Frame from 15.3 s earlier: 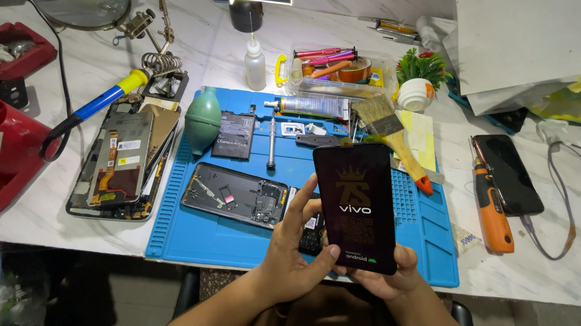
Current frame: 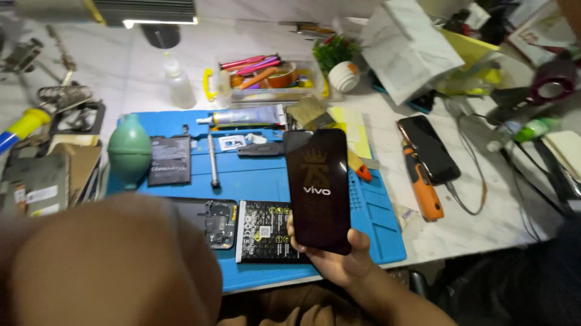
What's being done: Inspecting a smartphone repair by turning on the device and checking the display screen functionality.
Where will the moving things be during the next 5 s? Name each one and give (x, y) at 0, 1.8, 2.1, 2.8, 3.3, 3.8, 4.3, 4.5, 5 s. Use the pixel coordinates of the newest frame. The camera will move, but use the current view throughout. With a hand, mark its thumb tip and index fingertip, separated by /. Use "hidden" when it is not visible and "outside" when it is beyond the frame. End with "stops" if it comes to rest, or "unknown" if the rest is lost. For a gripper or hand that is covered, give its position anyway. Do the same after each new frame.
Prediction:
right hand: (349, 231)/(298, 204) (345, 223)/(301, 194) (346, 229)/(297, 206) (322, 241)/(314, 195) (310, 237)/(308, 196) (308, 247)/(314, 199) (305, 254)/(320, 206) (307, 253)/(316, 201) (308, 245)/(313, 196)

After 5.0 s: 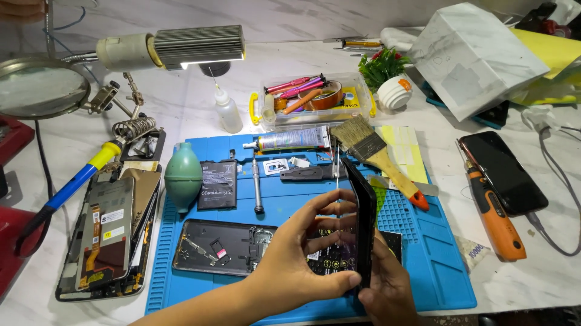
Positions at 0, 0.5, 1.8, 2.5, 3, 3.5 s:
black Vivo smartphone: (360, 224) (350, 224) (360, 234) (350, 246) (342, 253) (340, 247)
left hand: (359, 274)/(349, 195) (326, 278)/(327, 194) (340, 249)/(354, 226) (291, 193)/(333, 217) (291, 192)/(330, 211) (300, 187)/(325, 211)

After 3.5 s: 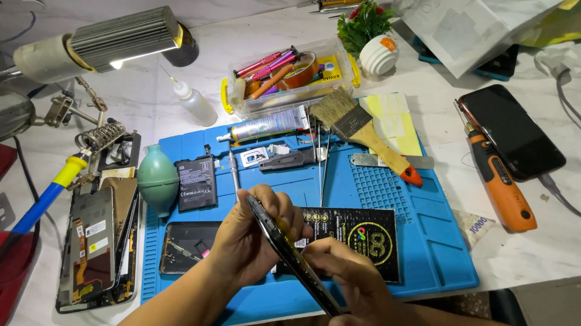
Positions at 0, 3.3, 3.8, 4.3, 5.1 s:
black Vivo smartphone: (290, 255) (295, 241) (300, 234) (301, 237) (302, 244)
left hand: (243, 191)/(274, 215) (244, 234)/(279, 182) (247, 233)/(281, 186) (248, 238)/(279, 191) (241, 249)/(276, 197)

